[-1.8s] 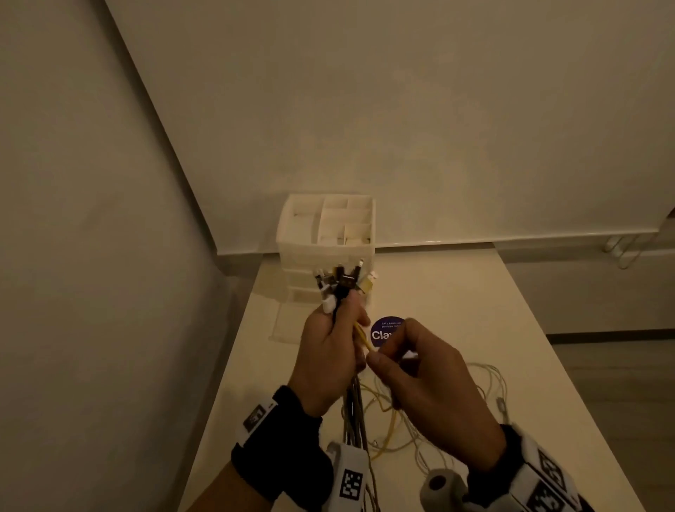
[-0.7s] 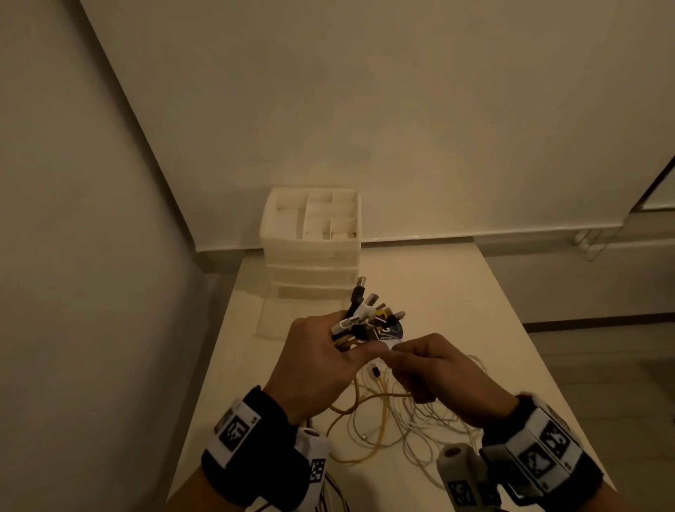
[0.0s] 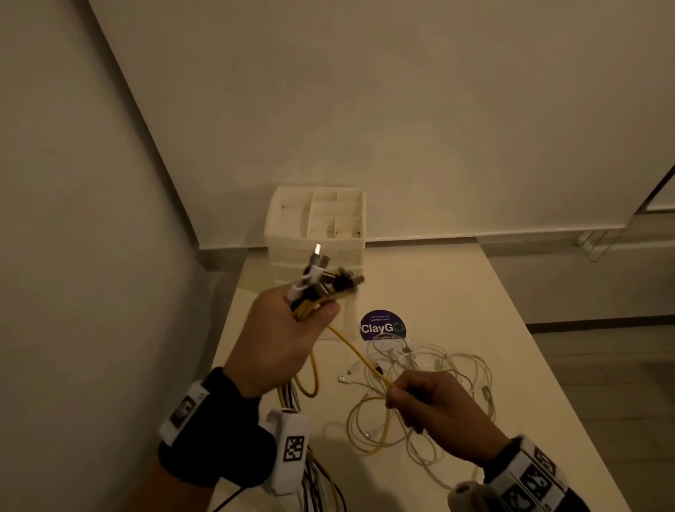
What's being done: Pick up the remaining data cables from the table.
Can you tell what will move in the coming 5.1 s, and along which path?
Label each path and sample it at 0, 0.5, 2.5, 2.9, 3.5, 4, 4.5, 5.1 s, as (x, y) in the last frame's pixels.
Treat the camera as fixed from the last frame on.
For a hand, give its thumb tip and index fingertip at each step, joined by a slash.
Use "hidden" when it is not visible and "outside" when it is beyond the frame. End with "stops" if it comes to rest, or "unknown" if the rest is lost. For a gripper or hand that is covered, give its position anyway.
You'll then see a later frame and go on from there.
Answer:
bundle of data cables: (311, 296) (314, 313) (297, 331) (304, 357) (320, 319) (340, 348) (393, 339) (379, 298)
yellow cable: (371, 372) (382, 356) (302, 465) (295, 478) (338, 460) (374, 458) (417, 413) (398, 378)
braided light cable: hidden hidden hidden hidden hidden (483, 442) (479, 391) (465, 359)
left hand: (337, 306)/(332, 318) (338, 324)/(329, 306) (313, 303)/(294, 346) (312, 355)/(295, 392) (319, 308)/(324, 339) (344, 306)/(357, 319) (395, 288)/(403, 310) (372, 257)/(392, 279)
right hand: (389, 390)/(389, 409) (413, 366)/(422, 394) outside/(411, 441) (274, 484)/outside outside outside/(425, 479) (485, 415)/(485, 428) (459, 315)/(441, 319)

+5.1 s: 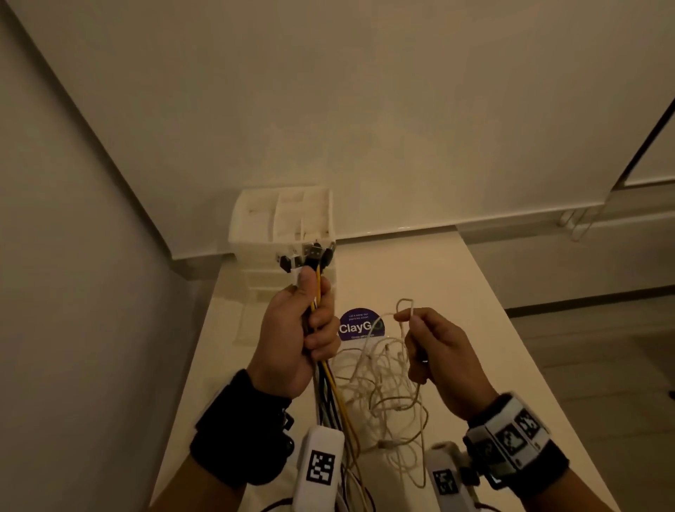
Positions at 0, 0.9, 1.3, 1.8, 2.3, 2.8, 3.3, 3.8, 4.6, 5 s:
bundle of data cables: (315, 311) (281, 330) (278, 333) (305, 323) (319, 326) (209, 288) (350, 318) (290, 288) (355, 327) (291, 286)
yellow cable: (335, 396) (306, 416) (302, 419) (325, 418) (294, 397) (261, 376) hidden hidden hidden hidden
braided light cable: (406, 369) (399, 407) (396, 410) (383, 359) (346, 402) (346, 378) (362, 405) (353, 337) (365, 404) (362, 345)
left hand: (306, 268)/(330, 289) (276, 287)/(294, 308) (275, 290)/(293, 312) (318, 285)/(317, 318) (335, 296)/(338, 341) (189, 230)/(220, 264) (372, 325)/(379, 328) (311, 291)/(315, 318) (372, 345)/(370, 348) (306, 295)/(314, 296)
right hand: (413, 317)/(395, 323) (417, 453)/(395, 441) (408, 432)/(401, 427) (387, 325)/(382, 338) (333, 325)/(356, 333) (384, 391)/(394, 417) (383, 315)/(369, 349) (379, 344)/(380, 374) (367, 344)/(372, 371) (383, 362)/(384, 383)

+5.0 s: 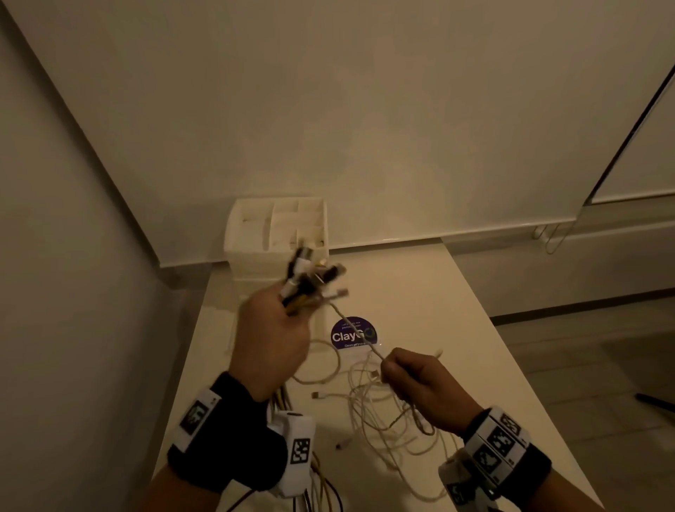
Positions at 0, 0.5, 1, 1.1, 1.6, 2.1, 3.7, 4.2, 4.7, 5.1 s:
bundle of data cables: (303, 289) (257, 282) (367, 329) (349, 312) (217, 269) (350, 323) hidden (224, 413) (232, 424) (288, 348)
braided light cable: (369, 346) (353, 343) (385, 398) (370, 387) (336, 331) (362, 356) hidden hidden hidden hidden
white data cable: hidden hidden hidden hidden hidden hidden (395, 453) (395, 453) (388, 438) (368, 385)
left hand: (317, 298)/(326, 298) (290, 283)/(286, 283) (364, 339)/(370, 339) (347, 328)/(358, 324) (238, 260)/(240, 271) (357, 334)/(362, 321) unknown
right hand: (387, 364)/(388, 385) (391, 368)/(394, 387) (383, 348)/(377, 366) (386, 351)/(380, 370) (401, 371)/(400, 389) (381, 356)/(381, 380) unknown

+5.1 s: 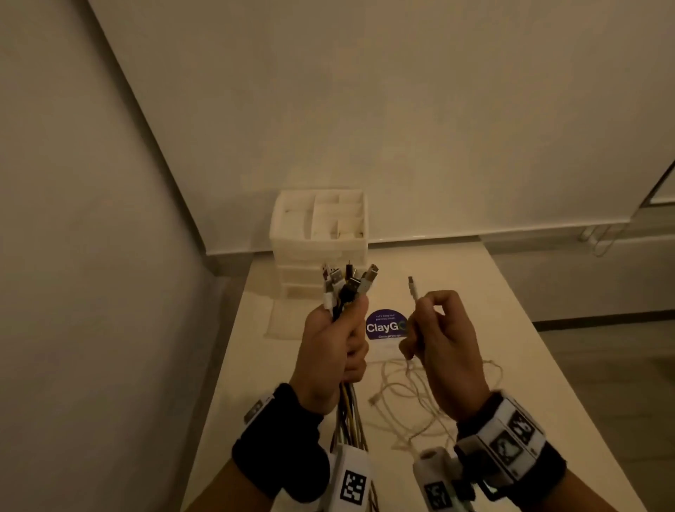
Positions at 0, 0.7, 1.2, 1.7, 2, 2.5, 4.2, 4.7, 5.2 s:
bundle of data cables: (344, 322) (383, 300) (317, 285) (398, 306) (413, 320) (311, 273) (299, 344) (311, 382) (321, 375)
white data cable: (417, 364) (418, 362) (386, 338) (406, 380) (425, 397) (402, 330) hidden hidden hidden
white data cable: hidden hidden hidden hidden hidden hidden (434, 436) (441, 467) (402, 484)
left hand: (366, 295)/(344, 338) (406, 280)/(412, 311) (314, 238)/(333, 268) (423, 322)/(421, 308) (439, 331)/(443, 318) (336, 262)/(335, 290) (313, 319)/(299, 350) (330, 347)/(317, 385) (342, 341)/(322, 376)
right hand: (420, 300)/(416, 312) (412, 300)/(430, 296) (413, 373)/(412, 401) (423, 357)/(451, 379) (440, 324)/(435, 359) (441, 366)/(436, 393) outside (453, 511)/(449, 492) (437, 415)/(438, 427)

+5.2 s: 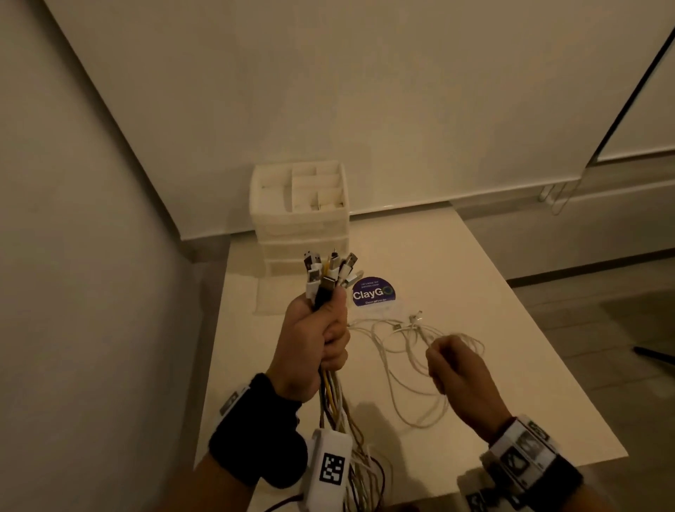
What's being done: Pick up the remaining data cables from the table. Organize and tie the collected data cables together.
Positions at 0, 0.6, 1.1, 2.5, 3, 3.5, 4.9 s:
bundle of data cables: (327, 322) (371, 283) (359, 270) (295, 229) (338, 234) (348, 239) (311, 307)
white data cable: (422, 375) (427, 346) (421, 312) (419, 253) (415, 263) (432, 269) hidden
left hand: (344, 289)/(328, 322) (386, 258)/(394, 295) (366, 242)/(388, 284) (319, 212)/(321, 235) (361, 234)/(362, 235) (366, 234)/(369, 244) (315, 253)/(319, 278)
right hand: (429, 354)/(431, 365) (386, 291)/(386, 287) (383, 291)/(401, 283) (424, 285)/(425, 311) (406, 273)/(435, 290) (402, 256)/(403, 279) (409, 401)/(411, 350)

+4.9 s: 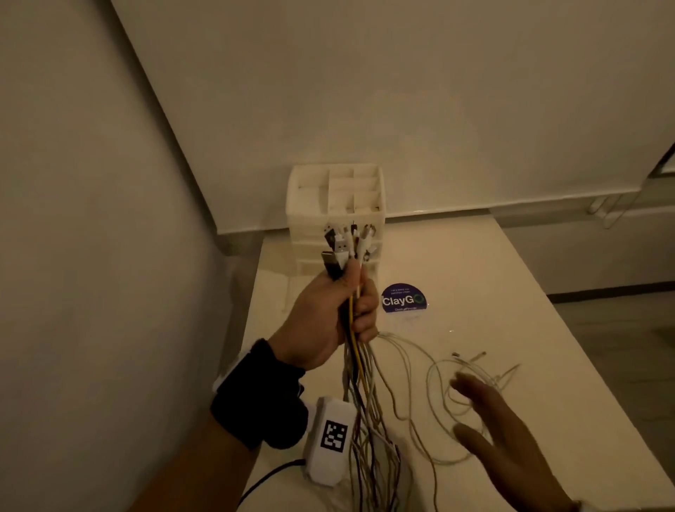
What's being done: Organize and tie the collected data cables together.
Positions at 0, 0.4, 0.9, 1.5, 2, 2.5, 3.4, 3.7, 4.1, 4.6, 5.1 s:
bundle of data cables: (353, 317) (349, 358) (364, 361) (365, 348) (350, 332) (364, 309) (380, 326) (384, 328) (389, 331) (371, 323) (412, 296)
white data cable: (454, 391) (454, 391) (454, 391) (454, 391) (447, 392) (430, 324) (426, 370) (424, 360) (439, 381) (445, 369) (455, 350)
left hand: (360, 261)/(362, 287) (349, 293)/(363, 340) (380, 339)/(391, 343) (377, 314)/(371, 336) (349, 290)/(348, 316) (374, 270)/(367, 294) (390, 288)/(393, 305) (400, 286)/(407, 306) (395, 291)/(402, 310) (364, 279)/(377, 291) (439, 305)/(443, 304)
right hand: (449, 424)/(453, 369) (328, 409)/(355, 434) (342, 413)/(375, 446) (350, 428)/(362, 432) (417, 347)/(415, 336) (417, 287)/(416, 297) (394, 320)/(390, 332) (410, 317)/(404, 327) (403, 329)/(401, 338) (427, 356)/(427, 369) (445, 313)/(474, 335)

